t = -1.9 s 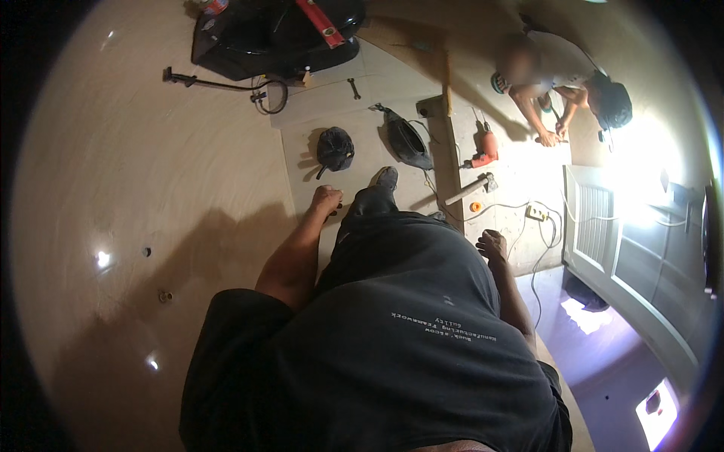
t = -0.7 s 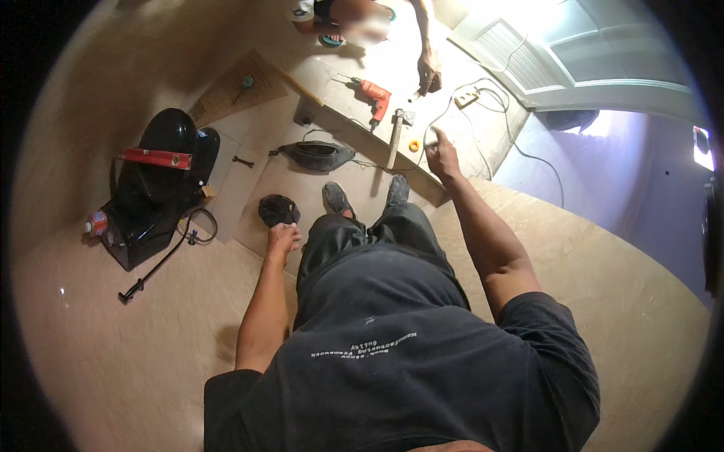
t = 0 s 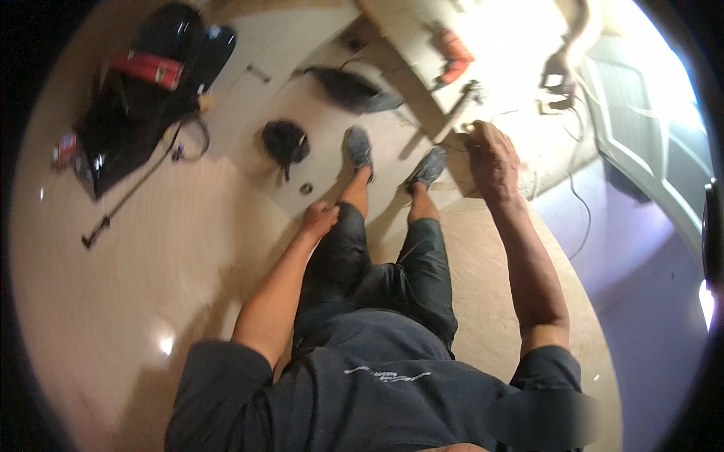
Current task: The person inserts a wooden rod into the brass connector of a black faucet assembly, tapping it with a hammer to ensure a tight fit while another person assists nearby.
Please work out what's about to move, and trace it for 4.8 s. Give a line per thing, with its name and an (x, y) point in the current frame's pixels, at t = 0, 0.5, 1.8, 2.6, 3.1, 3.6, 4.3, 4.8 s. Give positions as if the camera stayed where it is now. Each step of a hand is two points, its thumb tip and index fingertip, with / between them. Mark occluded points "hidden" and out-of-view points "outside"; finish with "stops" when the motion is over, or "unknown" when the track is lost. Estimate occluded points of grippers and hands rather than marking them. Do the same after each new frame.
wooden rod: (468, 129) (419, 171) (357, 175) (402, 188) (429, 169) (409, 144) (367, 117) (334, 122)
black faucet assembly with brass connector: (287, 146) (287, 146) (297, 148) (361, 126) (317, 139) (292, 147) (293, 135) (293, 135)
left hand: (340, 207)/(336, 216) (333, 212)/(332, 217) (283, 160)/(293, 156) (333, 126)/(346, 124) (305, 145)/(304, 144) (283, 145)/(284, 148) (343, 120)/(357, 121) (334, 106)/(336, 106)
right hand: (466, 138)/(473, 129) (421, 182)/(426, 177) (366, 183)/(368, 176) (418, 206)/(419, 195) (435, 176)/(436, 177) (413, 152)/(415, 150) (372, 120)/(373, 122) (356, 83)/(358, 86)

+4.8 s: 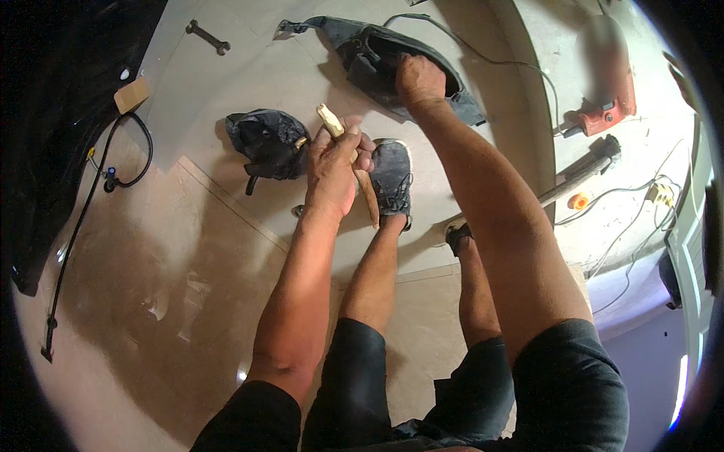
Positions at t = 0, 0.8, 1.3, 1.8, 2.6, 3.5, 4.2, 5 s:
wooden rod: (354, 162) (423, 222) (460, 228) (458, 229) (447, 214) (531, 373) hidden outside
folding pocket knife: hidden (458, 211) (483, 227) (477, 229) (464, 224) (528, 390) outside outside
left hand: (357, 127)/(360, 121) (443, 195)/(447, 190) (485, 214)/(482, 212) (485, 219)/(472, 219) (469, 223)/(458, 219) (536, 387)/(524, 382) unknown
right hand: (400, 64)/(402, 67) (470, 215)/(453, 216) (491, 237)/(481, 232) (488, 229)/(479, 228) (473, 232)/(473, 235) (556, 389)/(533, 368) unknown

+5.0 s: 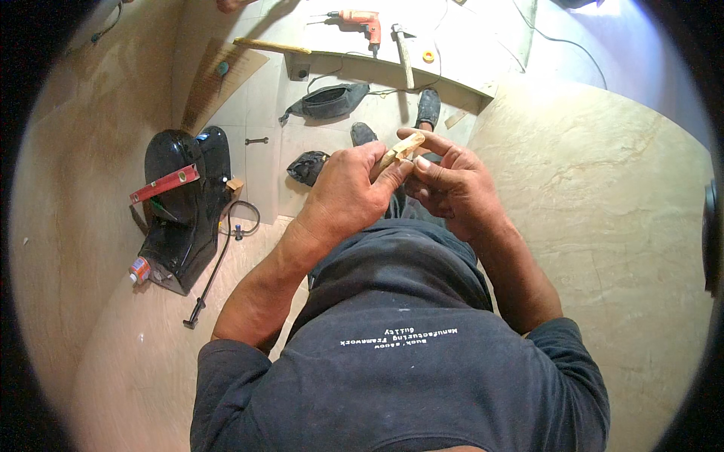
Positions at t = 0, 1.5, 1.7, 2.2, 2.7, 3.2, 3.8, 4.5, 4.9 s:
wooden rod: (385, 164) (333, 188) (337, 180) (310, 195) (339, 177) (337, 187) (326, 204) (331, 220) (353, 209)
folding pocket knife: (415, 165) hidden (398, 117) (393, 129) (389, 141) (374, 144) (388, 147) hidden hidden
left hand: (408, 166)/(384, 179) (350, 161)/(351, 160) (349, 133)/(357, 135) (322, 160)/(331, 160) (345, 155)/(348, 153) (350, 134)/(359, 138) (334, 149)/(345, 149) (349, 171)/(352, 170) (371, 174)/(372, 168)
right hand: (415, 159)/(399, 137) (471, 99)/(455, 92) (417, 109)/(402, 106) (502, 85)/(488, 80) (414, 115)/(399, 114) (377, 131)/(355, 129) (399, 124)/(382, 124) (488, 104)/(470, 100) (423, 129)/(411, 118)

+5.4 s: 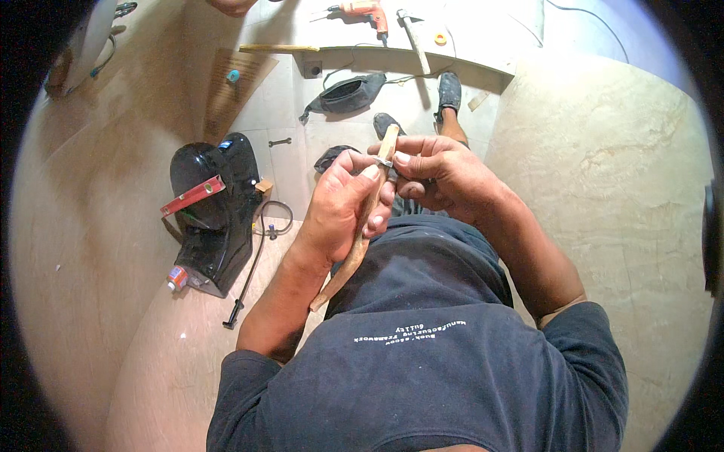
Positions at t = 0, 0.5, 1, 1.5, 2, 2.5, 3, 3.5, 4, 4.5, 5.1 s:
wooden rod: (364, 220) (356, 221) (369, 237) (383, 190) (343, 228) (393, 177) (373, 189) (387, 195) (360, 218) (333, 253) (362, 210)
folding pocket knife: (393, 171) (402, 158) (402, 165) (402, 171) (408, 167) (414, 163) (415, 140) (411, 180) (392, 174) stops
left hand: (371, 168)/(378, 166) (364, 173)/(369, 166) (379, 200)/(383, 196) (389, 171)/(394, 172) (357, 207)/(363, 206) (399, 157)/(403, 162) (383, 149)/(392, 151) (389, 185)/(401, 187) (372, 175)/(379, 176) (349, 218)/(363, 220) (365, 187)/(382, 190)
right hand: (394, 158)/(374, 152) (409, 135)/(392, 133) (479, 89)/(461, 87) (398, 160)/(384, 152) (531, 97)/(515, 91) (410, 141)/(394, 145) (421, 133)/(398, 126) (415, 163)/(397, 159) (395, 166)/(375, 161) (501, 95)/(482, 83) (430, 136)/(411, 126)

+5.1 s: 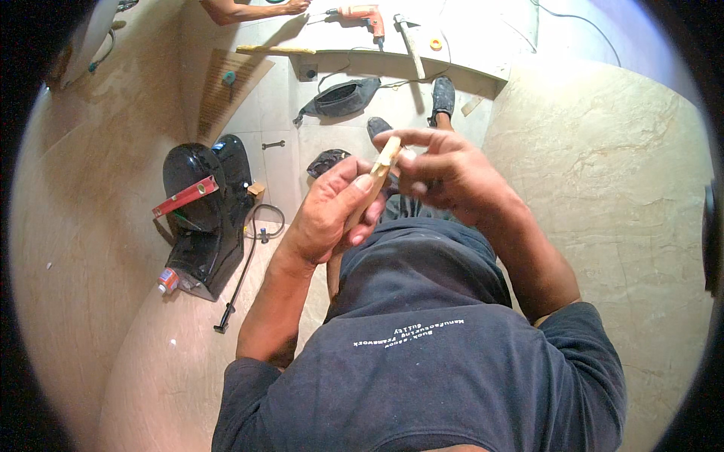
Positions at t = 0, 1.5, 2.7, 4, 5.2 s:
wooden rod: (362, 206) (329, 224) (427, 82) (427, 96) (426, 143)
folding pocket knife: (395, 168) (430, 95) (448, 85) (445, 113) (442, 159)
left hand: (366, 182)/(382, 186) (334, 188)/(351, 189) (433, 84)/(434, 81) (419, 99)/(430, 116) (421, 147)/(433, 155)
right hand: (430, 133)/(411, 124) (440, 88)/(423, 83) (450, 65)/(410, 66) (458, 89)/(415, 79) (454, 126)/(409, 96)

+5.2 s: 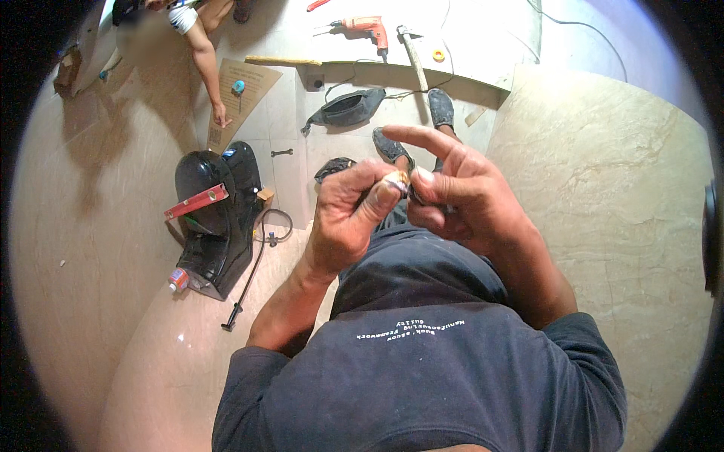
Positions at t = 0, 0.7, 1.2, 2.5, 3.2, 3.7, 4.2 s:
wooden rod: (398, 180) (404, 138) (397, 132) (403, 141) (377, 108) (404, 106) (353, 180)
folding pocket knife: (412, 194) (424, 150) (411, 150) (418, 164) (444, 125) (425, 116) (406, 126)
left hand: (392, 185)/(406, 189) (398, 140)/(409, 144) (392, 137)/(406, 146) (399, 144)/(408, 144) (375, 113)/(394, 128) (407, 109)/(407, 118) (325, 160)/(332, 155)
right hand: (418, 168)/(388, 133) (436, 127)/(409, 105) (417, 130)/(389, 110) (425, 143)/(389, 121) (449, 99)/(413, 87) (421, 93)/(394, 96) (398, 131)/(398, 126)

